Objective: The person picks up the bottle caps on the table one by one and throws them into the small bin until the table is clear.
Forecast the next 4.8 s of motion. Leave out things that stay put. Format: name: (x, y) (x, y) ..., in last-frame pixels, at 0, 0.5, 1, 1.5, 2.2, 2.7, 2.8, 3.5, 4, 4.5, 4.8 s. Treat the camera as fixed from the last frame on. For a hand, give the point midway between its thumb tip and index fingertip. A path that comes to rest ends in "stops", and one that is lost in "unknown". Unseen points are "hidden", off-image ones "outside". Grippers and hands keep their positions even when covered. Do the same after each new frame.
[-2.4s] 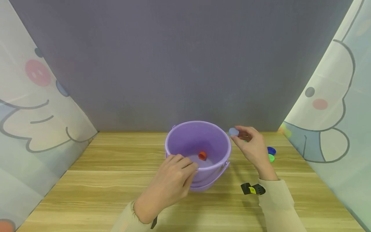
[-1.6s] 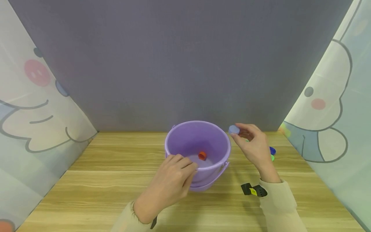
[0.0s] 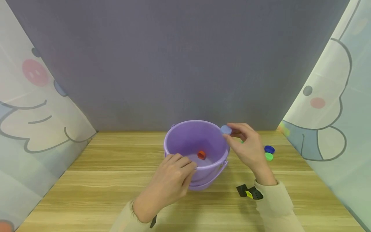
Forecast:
light blue bottle cap: (226, 130) (221, 132) (219, 133) (214, 135) (212, 135) hidden hidden hidden hidden hidden hidden
right hand: (227, 133) (222, 134) (219, 136) (214, 138) (213, 138) (213, 139) (213, 139) (213, 138) (217, 137) (226, 133) (230, 131)

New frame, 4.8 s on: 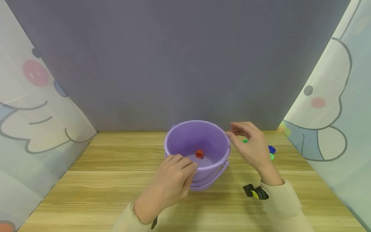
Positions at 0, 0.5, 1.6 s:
right hand: (231, 131) (241, 127) (253, 128)

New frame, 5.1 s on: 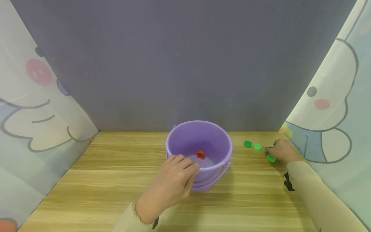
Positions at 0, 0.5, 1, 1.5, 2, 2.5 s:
dark blue bottle cap: (271, 150) (270, 149) (270, 147) (270, 146) (267, 143) (262, 142)
right hand: (275, 153) (277, 155) (277, 154) (273, 152) (271, 144) (266, 143)

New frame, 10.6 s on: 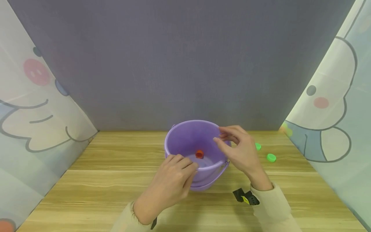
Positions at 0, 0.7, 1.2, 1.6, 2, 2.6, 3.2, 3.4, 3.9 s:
right hand: (218, 137) (220, 137) (223, 136) (225, 134) (231, 133) (241, 133) (248, 135) (250, 136) (259, 140)

